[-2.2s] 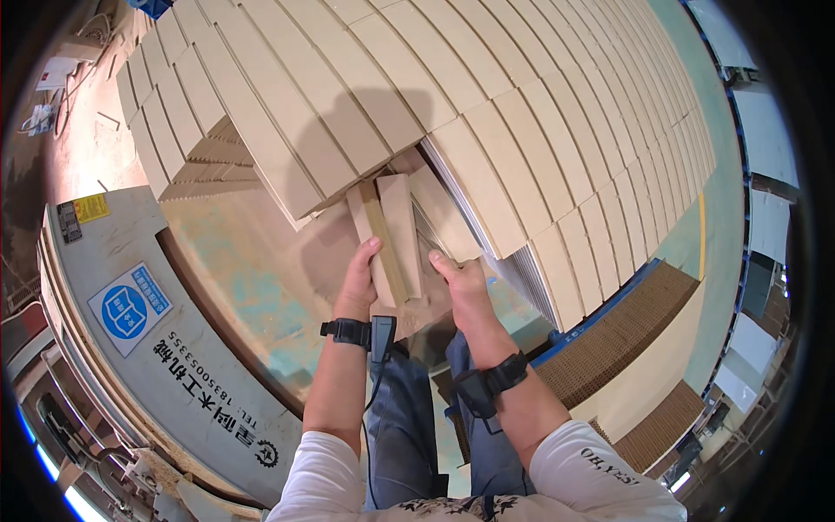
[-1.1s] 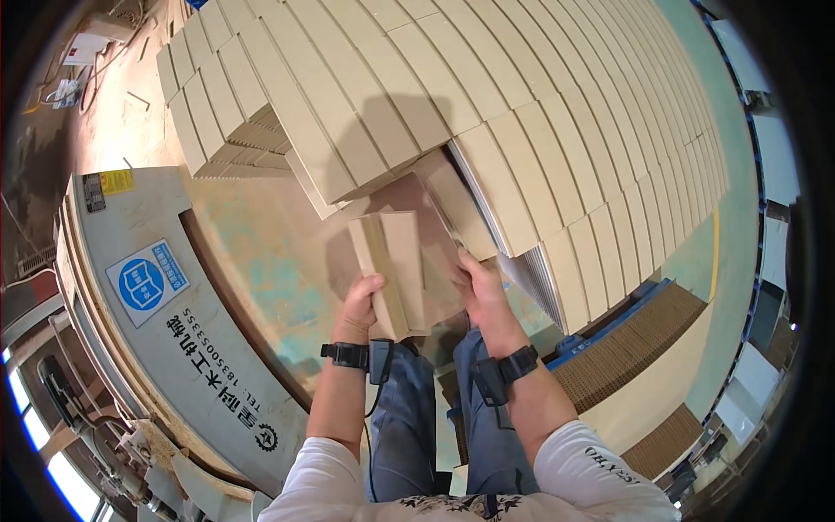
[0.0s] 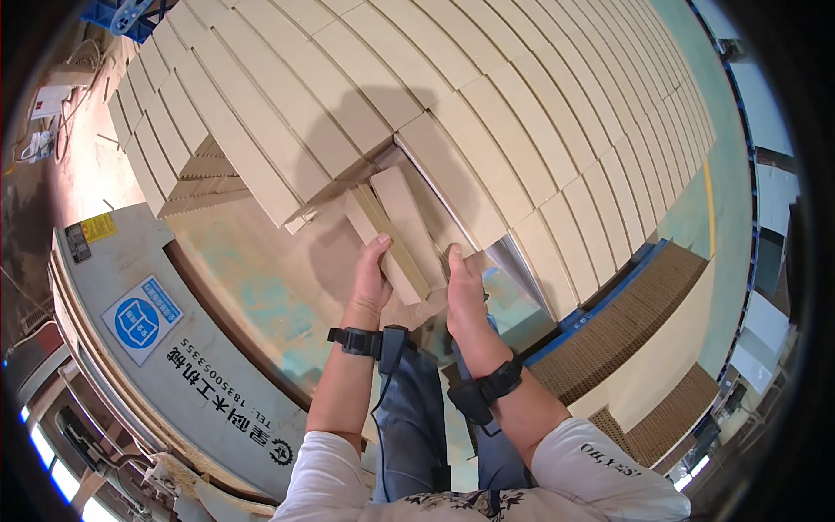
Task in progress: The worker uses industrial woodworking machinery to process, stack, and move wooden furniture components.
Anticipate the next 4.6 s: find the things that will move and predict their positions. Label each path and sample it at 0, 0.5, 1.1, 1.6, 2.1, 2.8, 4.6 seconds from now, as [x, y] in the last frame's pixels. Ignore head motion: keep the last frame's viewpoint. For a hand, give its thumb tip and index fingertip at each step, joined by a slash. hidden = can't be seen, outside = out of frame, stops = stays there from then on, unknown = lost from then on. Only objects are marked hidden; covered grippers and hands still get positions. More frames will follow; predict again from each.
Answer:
stack of MDF slats: [395, 239] [370, 244] [388, 238] [391, 240] [385, 285] [392, 332] [299, 313]
stack of MDF slats: [437, 215] [410, 219] [429, 218] [422, 227] [418, 276] [430, 298] [325, 283]
left hand: [381, 236]/[394, 230] [355, 242]/[372, 233] [375, 240]/[391, 231] [390, 236]/[401, 229] [387, 291]/[401, 279] [403, 341]/[394, 312] [307, 317]/[301, 291]
right hand: [458, 248]/[449, 244] [435, 259]/[428, 264] [444, 250]/[449, 236] [444, 253]/[436, 246] [414, 321]/[426, 286] [423, 340]/[430, 300] [320, 298]/[323, 282]

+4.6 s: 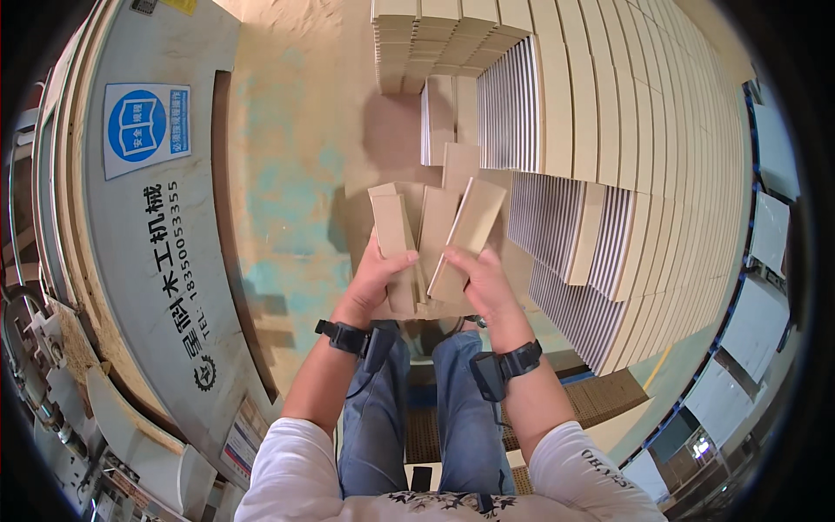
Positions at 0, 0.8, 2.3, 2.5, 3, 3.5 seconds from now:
stack of MDF slats: [394, 245] [397, 254] [450, 160] [434, 163] [426, 123] [440, 126]
stack of MDF slats: [466, 238] [449, 227] [474, 177] [466, 162] [462, 135] [471, 127]
left hand: [414, 256]/[403, 223] [418, 271]/[416, 238] [466, 173]/[460, 155] [452, 167]/[448, 157] [443, 104]/[425, 99] [423, 105]/[432, 115]
right hand: [455, 249]/[450, 233] [436, 237]/[443, 216] [485, 203]/[463, 198] [472, 196]/[448, 189] [475, 182]/[452, 181] [453, 158]/[448, 164]

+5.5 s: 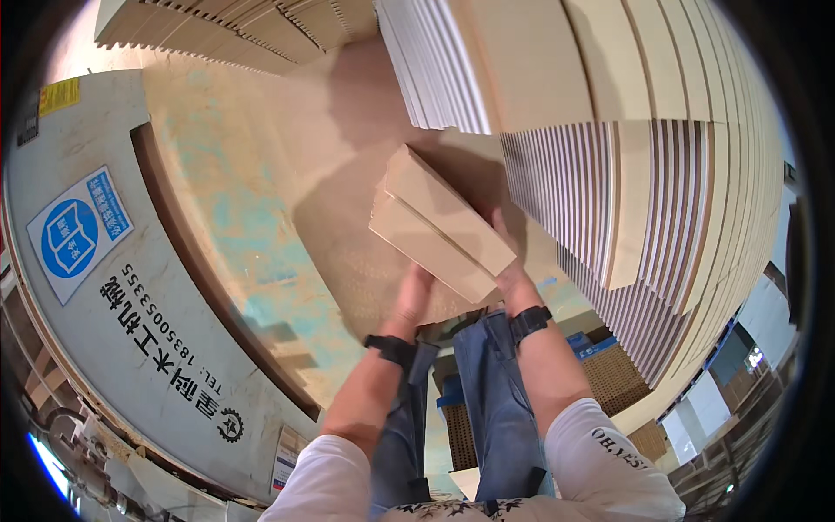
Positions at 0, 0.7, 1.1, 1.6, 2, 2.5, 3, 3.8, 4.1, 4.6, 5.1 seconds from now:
stack of MDF slats: [431, 248] [425, 286] [470, 431] outside outside outside outside outside outside hidden hidden
stack of MDF slats: [451, 209] [450, 250] [497, 465] outside outside outside outside stops
left hand: [415, 253]/[428, 243] [380, 199]/[395, 190] [378, 404]/[394, 354] outside outside outside outside outside outside unknown
right hand: [491, 209]/[467, 207] [515, 242]/[477, 233] [573, 381]/[525, 371] outside outside outside outside outside unknown

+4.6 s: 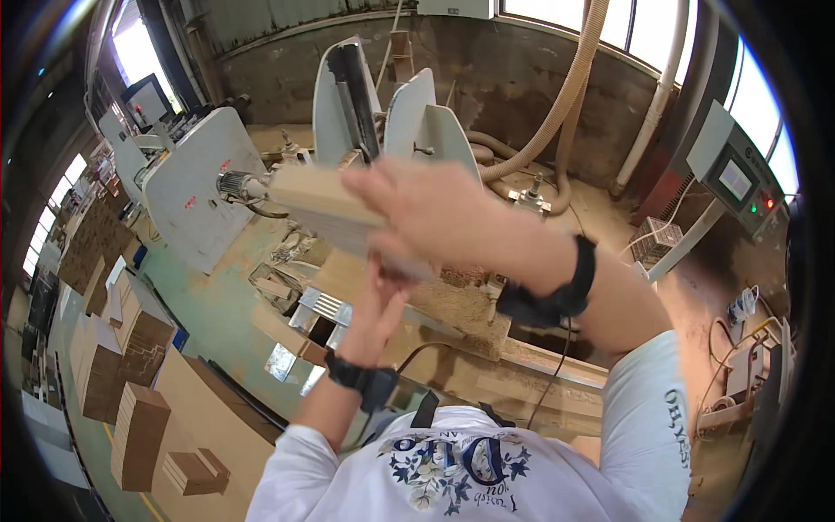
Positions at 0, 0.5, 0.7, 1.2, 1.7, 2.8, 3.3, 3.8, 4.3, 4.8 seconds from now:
stack of MDF slats: [346, 219] [344, 16] [330, 8] [369, 43] [379, 95] [374, 144] stops
left hand: [367, 252]/[390, 242] [350, 35]/[376, 44] [339, 23]/[355, 30] [377, 58]/[382, 67] [383, 120]/[388, 126] [352, 184]/[356, 190] [382, 259]/[393, 266] [337, 396]/[342, 403] [294, 356]/[314, 364] [305, 354]/[319, 349]
right hand: [379, 234]/[355, 182] outside outside [401, 27]/[390, 10] [398, 72]/[398, 72] [440, 125]/[439, 110] [457, 271]/[445, 254] [407, 314]/[393, 302] [284, 354]/[275, 317] [289, 350]/[267, 324]

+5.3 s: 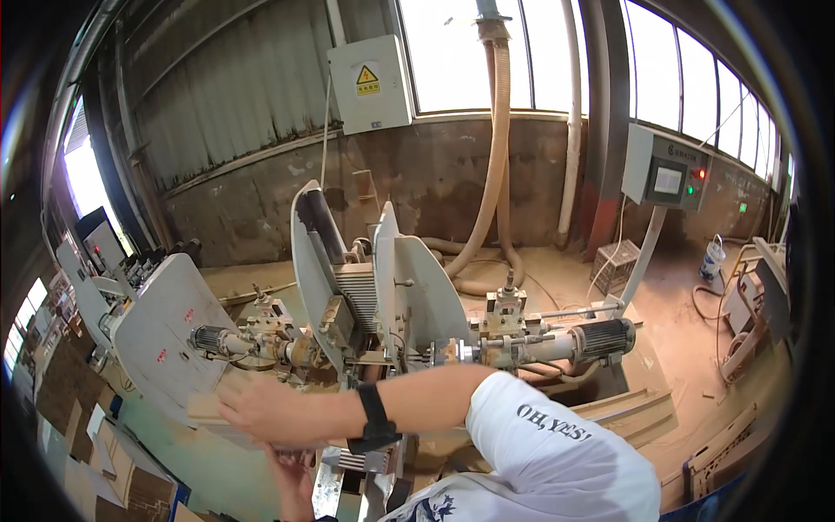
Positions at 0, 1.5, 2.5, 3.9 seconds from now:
stack of MDF slats: [248, 420] [329, 198] [348, 241] [356, 238]
ribbed metal block: [354, 459] [354, 459] [354, 459] [386, 487]
left hand: [261, 442]/[275, 432] [327, 210]/[337, 217] [287, 377]/[294, 400] [361, 460]/[358, 452]
right hand: [253, 431]/[237, 410] [356, 178]/[337, 161] [365, 225]/[363, 213] [416, 493]/[397, 471]

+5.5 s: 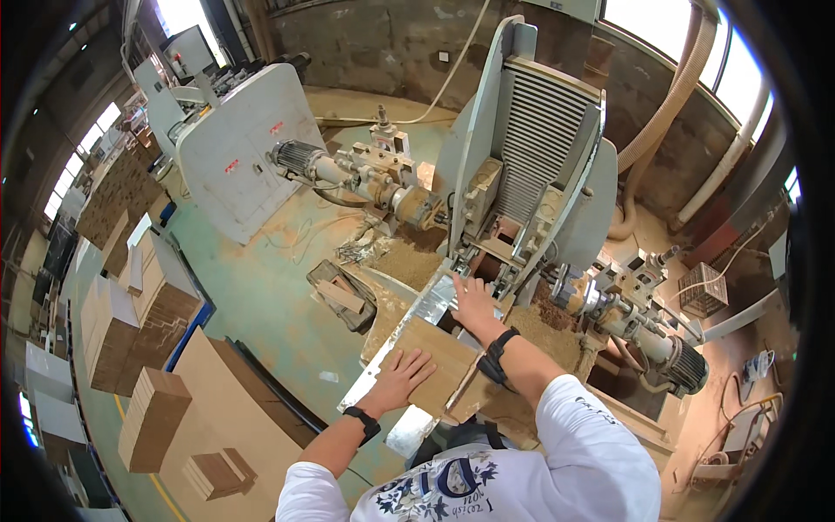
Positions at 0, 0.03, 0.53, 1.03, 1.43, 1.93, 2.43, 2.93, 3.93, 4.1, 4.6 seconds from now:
batch of machined MDF slats: [428, 367] [428, 366] [430, 367] [424, 373] [426, 372] [425, 369] [433, 363] [419, 345] [445, 367] [444, 374] [433, 374]
left hand: [419, 396]/[434, 366] [420, 395]/[435, 365] [412, 401]/[430, 369] [411, 404]/[433, 373] [414, 392]/[433, 370] [410, 399]/[417, 383] [423, 385]/[420, 397] [414, 370]/[401, 357] [422, 379]/[437, 366] [425, 390]/[436, 378] [411, 391]/[420, 380]
right hand: [455, 317]/[454, 277] [457, 314]/[457, 275] [432, 337]/[434, 311] [433, 354]/[438, 340] [434, 359]/[445, 327] [437, 364]/[446, 324] [441, 361]/[456, 324] [435, 351]/[449, 309] [439, 353]/[441, 307] [434, 365]/[440, 333] [426, 369]/[429, 347]

